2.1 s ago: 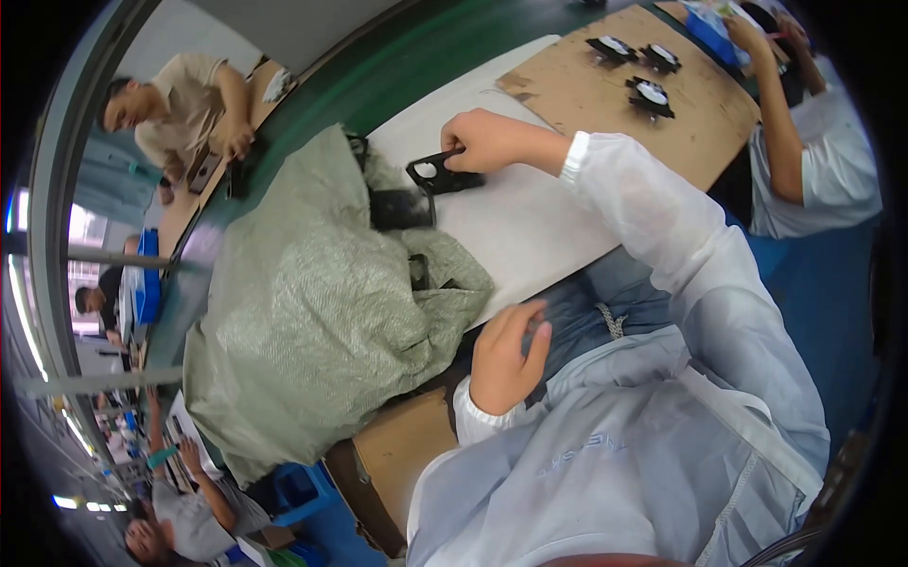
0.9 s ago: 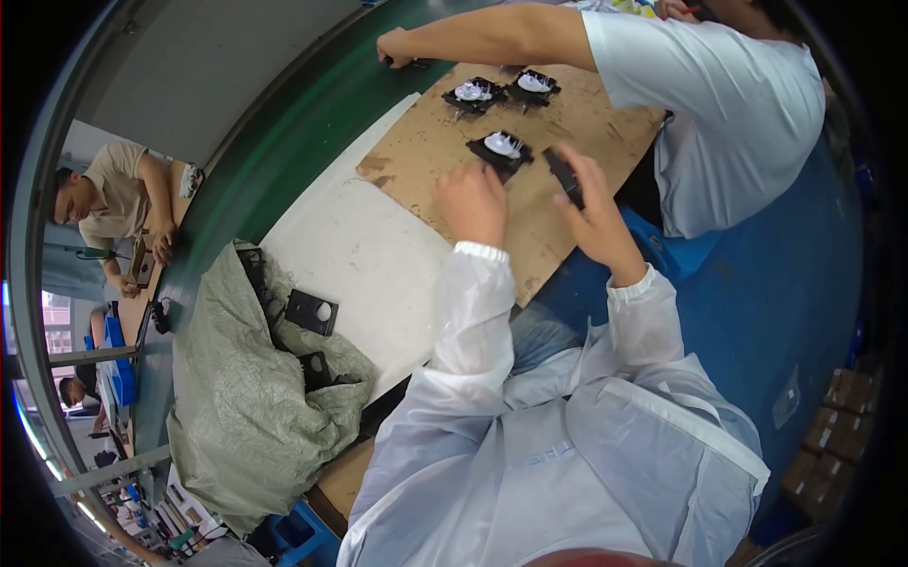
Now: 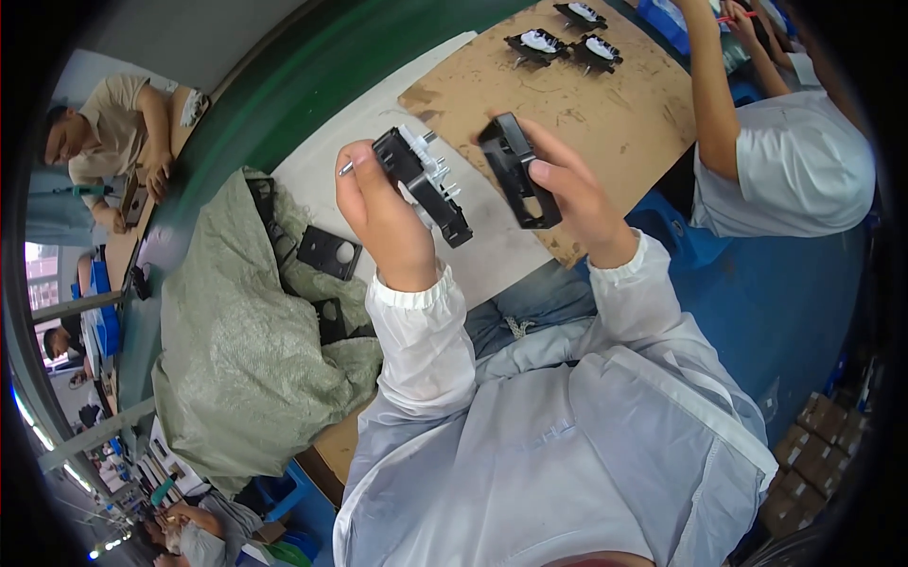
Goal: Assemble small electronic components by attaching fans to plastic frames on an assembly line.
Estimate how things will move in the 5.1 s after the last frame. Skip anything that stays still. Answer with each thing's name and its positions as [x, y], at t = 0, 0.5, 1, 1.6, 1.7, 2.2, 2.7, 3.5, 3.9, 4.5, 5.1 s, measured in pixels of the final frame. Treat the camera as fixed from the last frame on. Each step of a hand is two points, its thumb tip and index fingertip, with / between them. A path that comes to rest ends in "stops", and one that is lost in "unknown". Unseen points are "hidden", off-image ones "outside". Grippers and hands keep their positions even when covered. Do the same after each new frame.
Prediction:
black plastic cover frame: [519, 172] [426, 197] [419, 194] [395, 185] [389, 187] [360, 200] [308, 236] [318, 129] [335, 54] [284, 108] [284, 108]
black base with white gears: [423, 181] [409, 198] [417, 199] [404, 193] [400, 194] [383, 198] [336, 230] [318, 131] [325, 61] [276, 119] [276, 119]
black plastic cover frame: [329, 252] [329, 252] [329, 252] [329, 252] [329, 252] [329, 252] [329, 252] [329, 252] [336, 240] [612, 129] [644, 137]
black base with white gears: [538, 45] [538, 45] [538, 45] [538, 45] [538, 45] [538, 45] [538, 45] [538, 45] [538, 45] [538, 45] [507, 46]
left hand: [354, 154]/[388, 154] [351, 156]/[384, 160] [365, 157]/[391, 149] [366, 158]/[392, 163] [366, 158]/[394, 162] [364, 160]/[390, 162] [331, 185]/[357, 183] [357, 208]/[337, 207] [368, 246]/[322, 225] [505, 70]/[496, 64] [497, 49]/[490, 47]
right hand: [518, 174]/[499, 117] [476, 158]/[432, 109] [470, 159]/[429, 113] [457, 158]/[424, 121] [454, 158]/[423, 123] [437, 166]/[406, 131] [414, 192]/[390, 137] [354, 119]/[346, 96] [338, 115]/[334, 90] [627, 121]/[585, 103] [658, 136]/[626, 109]

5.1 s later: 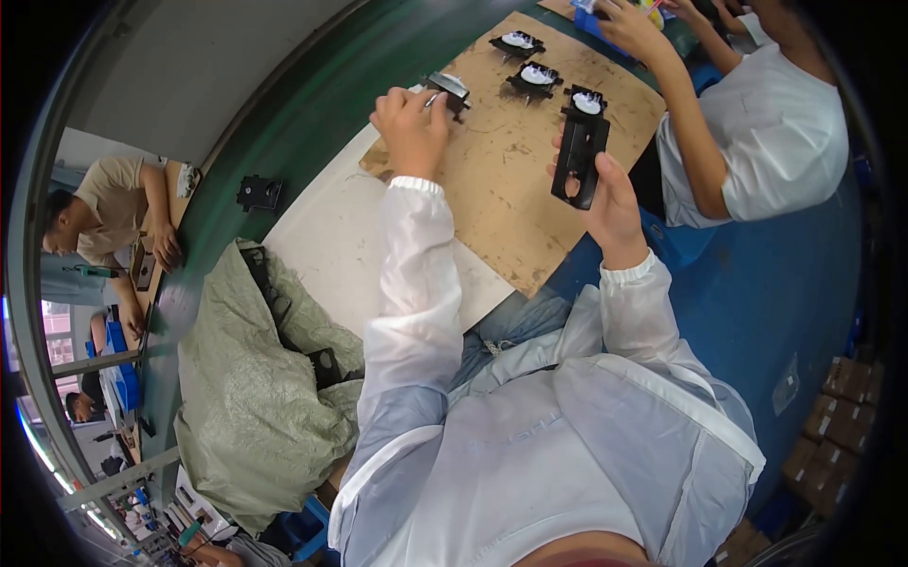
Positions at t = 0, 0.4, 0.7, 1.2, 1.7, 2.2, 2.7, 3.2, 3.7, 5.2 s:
black plastic cover frame: [579, 160] [408, 182] [391, 189] [392, 191] [392, 190] [394, 193] [384, 206] [383, 214] [371, 225] [200, 268]
black base with white gears: [445, 95] [364, 202] [359, 212] [369, 207] [373, 204] [378, 205] [370, 218] [373, 222] [357, 238] [200, 272]
left hand: [438, 100]/[432, 98] [323, 171]/[343, 165] [315, 180]/[336, 174] [331, 174]/[351, 171] [342, 178]/[361, 174] [347, 180]/[364, 176] [347, 188]/[360, 183] [353, 195]/[367, 192] [346, 205]/[359, 199] [254, 439]/[232, 432]
right hand: [595, 155]/[563, 134] [424, 161]/[402, 170] [406, 167]/[383, 183] [412, 164]/[391, 184] [413, 165]/[402, 187] [417, 165]/[404, 187] [415, 167]/[396, 195] [415, 171]/[396, 200] [404, 189]/[387, 207] [305, 189]/[289, 171]

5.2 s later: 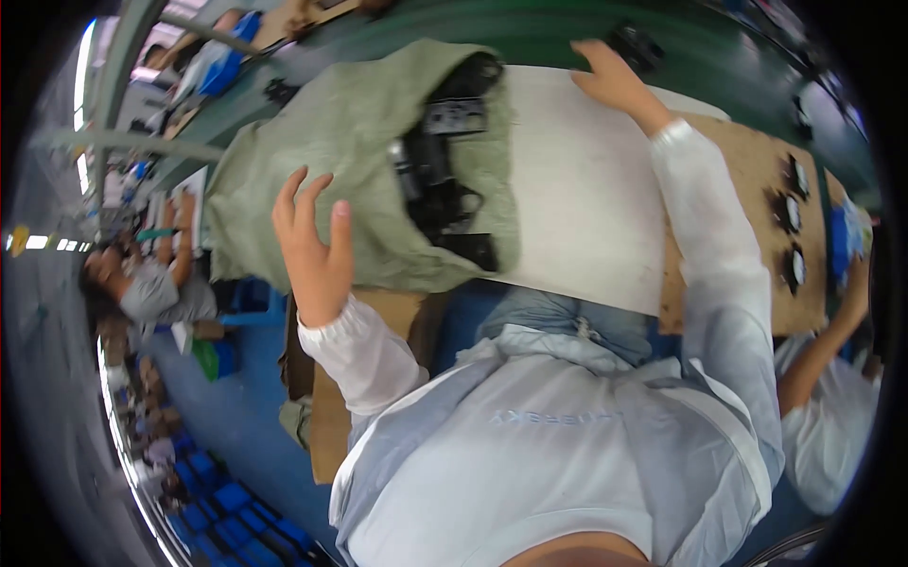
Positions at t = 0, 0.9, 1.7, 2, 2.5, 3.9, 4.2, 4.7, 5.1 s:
green woven sack: [355, 170] [328, 163] [323, 145] [339, 150] [350, 154] stops
black plastic cover frame: hidden [525, 157] [525, 157] [525, 157] [498, 164] [743, 180] [731, 166] [724, 162] [717, 159]
black base with white gears: hidden [765, 164] [765, 164] [765, 164] [765, 164] [699, 142] [689, 146] [687, 146] [682, 149]
left hand: [337, 205]/[320, 179] [106, 148]/[113, 136] [64, 145]/[74, 128] [130, 106]/[130, 102] [432, 200]/[436, 146] [678, 77]/[691, 95] [664, 76]/[678, 93] [665, 78]/[678, 94] [667, 90]/[677, 104]
right hand: [576, 72]/[575, 47] [451, 159]/[444, 164] [456, 211]/[455, 202] [435, 222]/[424, 205] [530, 180]/[520, 128] [746, 203]/[745, 178] [727, 190]/[726, 175] [718, 183]/[719, 168] [714, 180]/[719, 161]

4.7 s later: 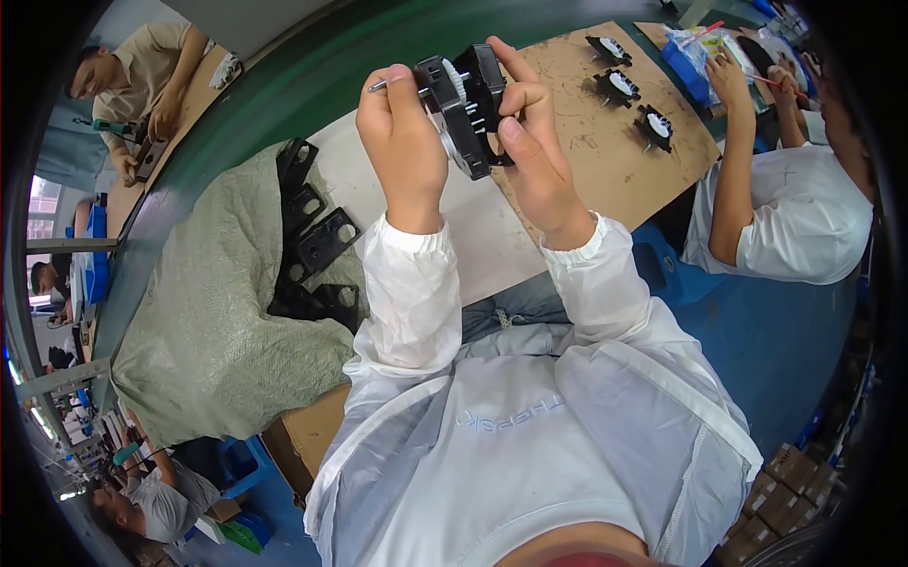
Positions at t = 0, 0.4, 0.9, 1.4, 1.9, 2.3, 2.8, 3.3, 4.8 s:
black plastic cover frame: [490, 103] [484, 106] [482, 108] [481, 112] [475, 116] [454, 106] [395, 53] [345, 67] [270, 123]
black base with white gears: [453, 116] [455, 121] [458, 123] [459, 125] [457, 126] [446, 113] [391, 59] [341, 70] [266, 126]
black plastic cover frame: [326, 240] [326, 240] [326, 240] [326, 240] [326, 240] [326, 240] [326, 240] [326, 240] [627, 160]
left hand: [392, 74]/[419, 76] [404, 82]/[427, 85] [409, 91]/[433, 91] [416, 96]/[438, 100] [424, 98]/[436, 97] [453, 115]/[451, 99] [390, 59]/[375, 62] [360, 71]/[341, 86] [529, 103]/[519, 102]
right hand: [500, 127]/[493, 111] [498, 125]/[493, 104] [498, 130]/[493, 107] [502, 136]/[498, 115] [487, 133]/[477, 98] [533, 117]/[512, 66] [778, 366]/[797, 272] [796, 347]/[788, 269] [629, 159]/[616, 133]

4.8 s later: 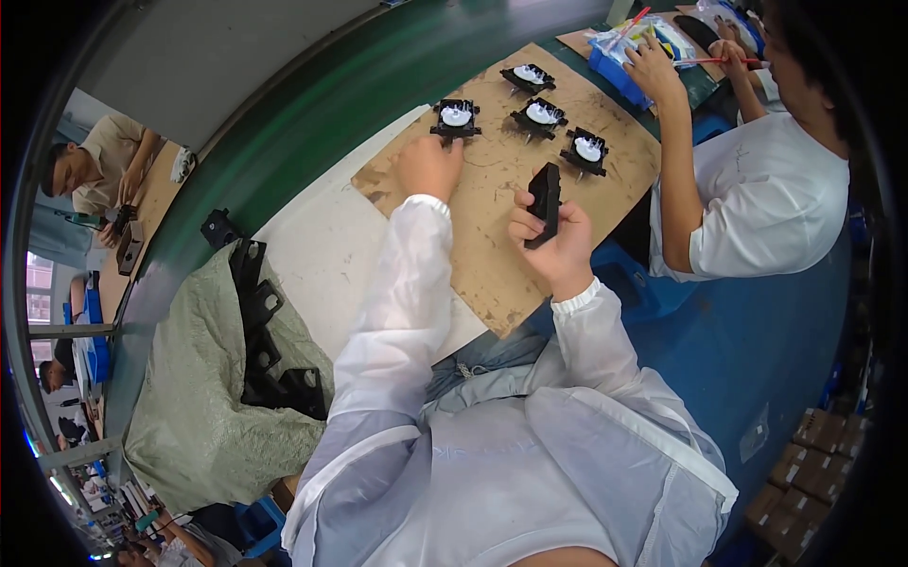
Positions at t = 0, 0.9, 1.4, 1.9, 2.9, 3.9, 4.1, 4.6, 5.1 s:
black plastic cover frame: [542, 206] [397, 214] [380, 228] [372, 237] [299, 274] [295, 185] [307, 132] [275, 164] [275, 164]
black base with white gears: [455, 119] [374, 225] [365, 238] [359, 248] [298, 285] [288, 191] [302, 139] [268, 166] [268, 166]
black plastic cover frame: [247, 262] [247, 262] [247, 262] [247, 262] [247, 262] [247, 262] [252, 243] [425, 206] [542, 198]
left hand: [453, 157]/[444, 159] [332, 196]/[353, 191] [323, 203]/[344, 199] [327, 213]/[344, 208] [297, 251]/[313, 238] [283, 267]/[258, 256] [249, 253]/[240, 242] [416, 187]/[419, 172] [458, 136]/[454, 140]
right hand: [553, 198]/[537, 173] [411, 205]/[395, 163] [399, 208]/[379, 170] [397, 212]/[376, 183] [348, 245]/[331, 206] [313, 138]/[311, 145] [329, 109]/[337, 113] [414, 181]/[403, 199] [565, 194]/[537, 169]

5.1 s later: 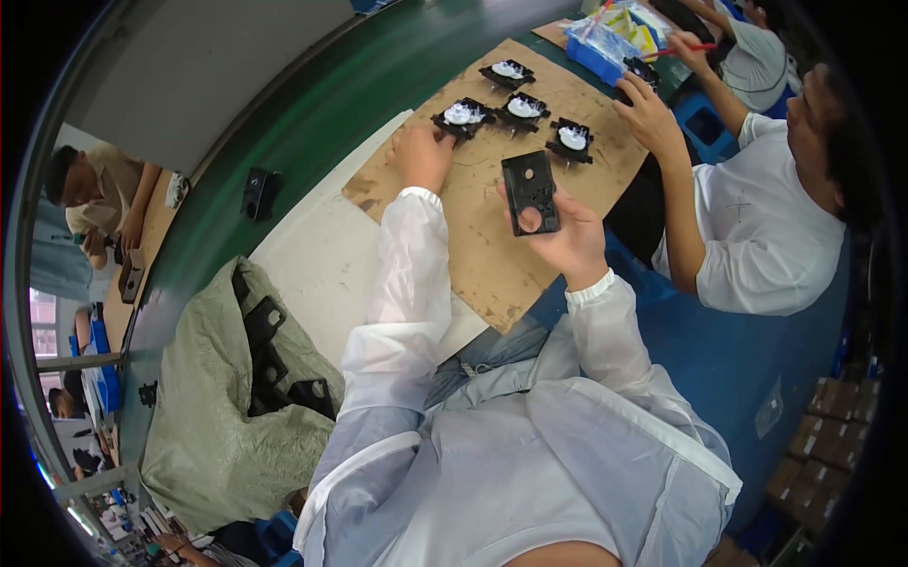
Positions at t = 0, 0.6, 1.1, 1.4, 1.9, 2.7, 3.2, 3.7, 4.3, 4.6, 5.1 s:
black plastic cover frame: [531, 194] [476, 192] [378, 220] [373, 223] [376, 233] [352, 223] [330, 244] [323, 104] [311, 132] stops
black base with white gears: [463, 118] [382, 203] [355, 232] [352, 234] [359, 244] [342, 234] [323, 252] [319, 108] [308, 138] stops
black plastic cover frame: [264, 320] [264, 320] [264, 320] [264, 320] [264, 320] [264, 320] [264, 320] [247, 294] [530, 181] [599, 210] [593, 201]
black base with white gears: [522, 111] [522, 111] [522, 111] [522, 111] [522, 111] [522, 111] [522, 111] [522, 111] [522, 111] [522, 111] [482, 135]
left hand: [444, 137]/[440, 142] [346, 163]/[364, 165] [301, 197]/[332, 196] [302, 198]/[331, 196] [312, 204]/[342, 202] [387, 230]/[357, 199] [366, 253]/[333, 227] [272, 312]/[267, 303] [461, 146]/[462, 153] [514, 138]/[503, 141] [475, 136]/[472, 135]
right hand: [553, 188]/[523, 165] [491, 188]/[472, 153] [392, 206]/[381, 162] [394, 205]/[380, 162] [403, 198]/[377, 173] [409, 187]/[388, 164] [363, 175]/[346, 177] [324, 120]/[334, 106] [532, 162]/[504, 142] [631, 187]/[585, 164] [606, 229]/[600, 171]

